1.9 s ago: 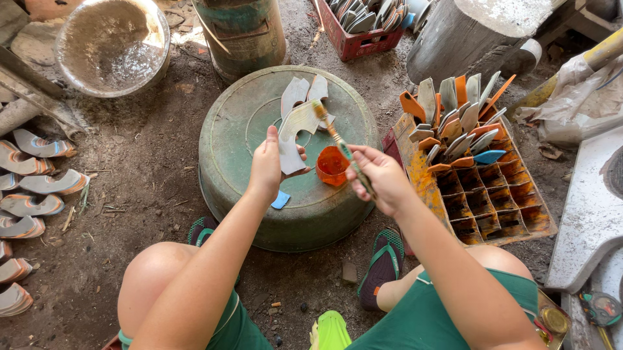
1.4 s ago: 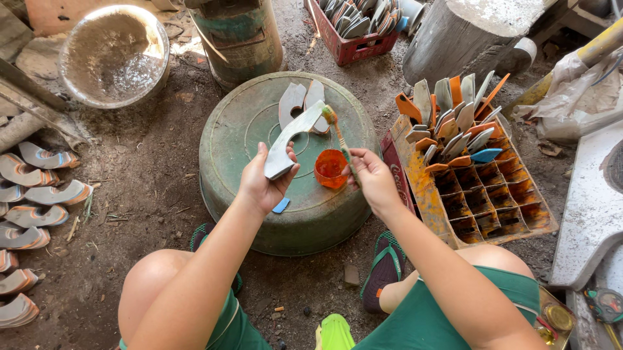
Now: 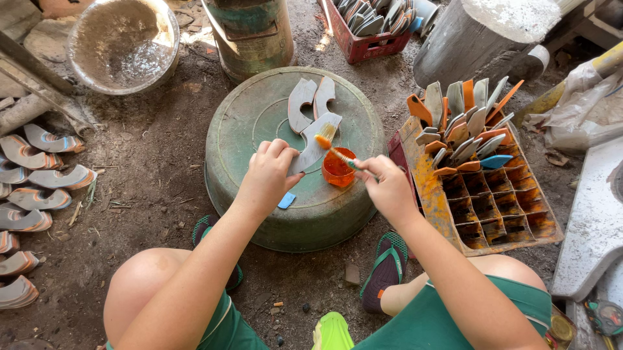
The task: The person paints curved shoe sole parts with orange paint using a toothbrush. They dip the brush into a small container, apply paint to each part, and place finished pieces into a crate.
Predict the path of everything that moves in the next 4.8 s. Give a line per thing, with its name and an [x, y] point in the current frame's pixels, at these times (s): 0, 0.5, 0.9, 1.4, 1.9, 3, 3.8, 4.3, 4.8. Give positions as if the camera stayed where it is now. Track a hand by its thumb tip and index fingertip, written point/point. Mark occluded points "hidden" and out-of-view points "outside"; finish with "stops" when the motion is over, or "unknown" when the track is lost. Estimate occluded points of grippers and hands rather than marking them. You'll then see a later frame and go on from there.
green toothbrush with orange stains: [349, 160] [367, 143] [363, 146] [346, 155] [372, 137] [331, 170] [359, 144] [375, 134] [388, 126]
grey curved shoe sole part: [314, 144] [322, 147] [321, 148] [323, 150] [322, 144] [312, 139] [310, 134] [338, 129] [344, 121]
left hand: [301, 178]/[297, 156] [305, 182]/[302, 160] [304, 182]/[302, 161] [306, 182]/[304, 161] [306, 178]/[301, 158] [301, 172]/[289, 137] [307, 165]/[282, 132] [339, 168]/[314, 131] [338, 172]/[333, 140]
right hand: [358, 172]/[357, 163] [373, 157]/[374, 148] [368, 160]/[369, 151] [359, 167]/[357, 159] [379, 151]/[380, 141] [348, 180]/[343, 171] [348, 168]/[356, 154] [338, 154]/[353, 142] [349, 146]/[364, 131]

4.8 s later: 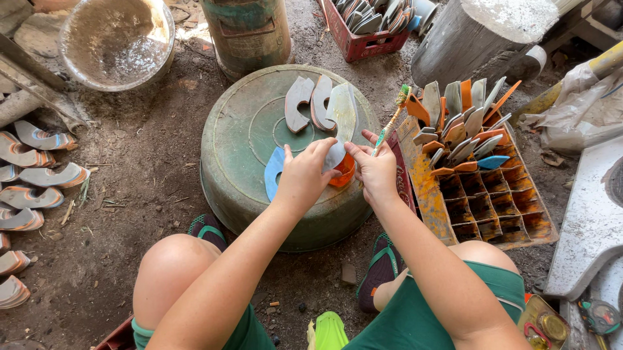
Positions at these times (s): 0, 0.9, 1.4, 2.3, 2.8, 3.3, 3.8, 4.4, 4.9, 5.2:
green toothbrush with orange stains: [387, 126] [384, 125] [384, 126] [351, 148] [365, 128] [346, 145] [339, 150] [372, 122] [367, 125] [345, 141]
grey curved shoe sole part: [344, 122] [345, 121] [344, 122] [321, 115] [299, 129] [302, 141] [303, 144] [299, 117] [303, 110] [292, 107]
left hand: [337, 172]/[333, 140] [336, 173]/[323, 132] [330, 176]/[326, 142] [310, 162]/[303, 135] [286, 140]/[297, 145] [274, 161]/[297, 162] [275, 161]/[300, 164] [263, 133]/[289, 142] [258, 126]/[290, 135] [253, 123]/[284, 130]
right hand: [348, 146]/[363, 131] [348, 146]/[357, 128] [348, 146]/[356, 128] [358, 159]/[352, 142] [370, 144]/[370, 135] [353, 159]/[350, 144] [353, 162]/[346, 150] [377, 141]/[375, 125] [371, 143]/[373, 128] [354, 156]/[352, 142]

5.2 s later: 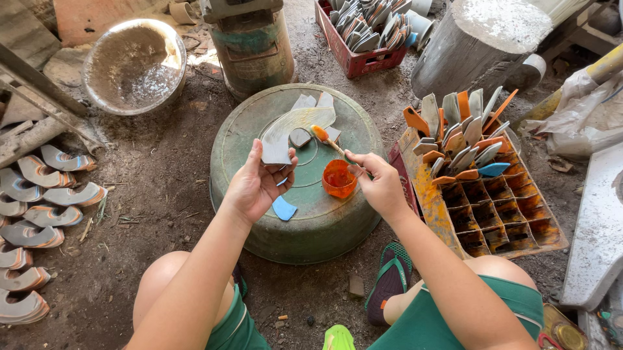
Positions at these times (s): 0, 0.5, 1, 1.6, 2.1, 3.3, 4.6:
green toothbrush with orange stains: [343, 154] [368, 141] [358, 144] [374, 136] [368, 141] [341, 157] [342, 150]
grey curved shoe sole part: [290, 123] [292, 132] [328, 140] [335, 152] [331, 159] [320, 152] [316, 164]
left hand: [254, 140]/[283, 145] [292, 156]/[301, 154] [333, 189]/[318, 161] [299, 180]/[299, 141] [306, 168]/[271, 141] [318, 201]/[310, 169] [296, 209]/[300, 185]
right hand: [352, 167]/[349, 154] [350, 164]/[355, 147] [332, 172]/[330, 166] [365, 170]/[361, 165] [360, 171]/[355, 169] [338, 179]/[336, 176] [357, 166]/[345, 152]

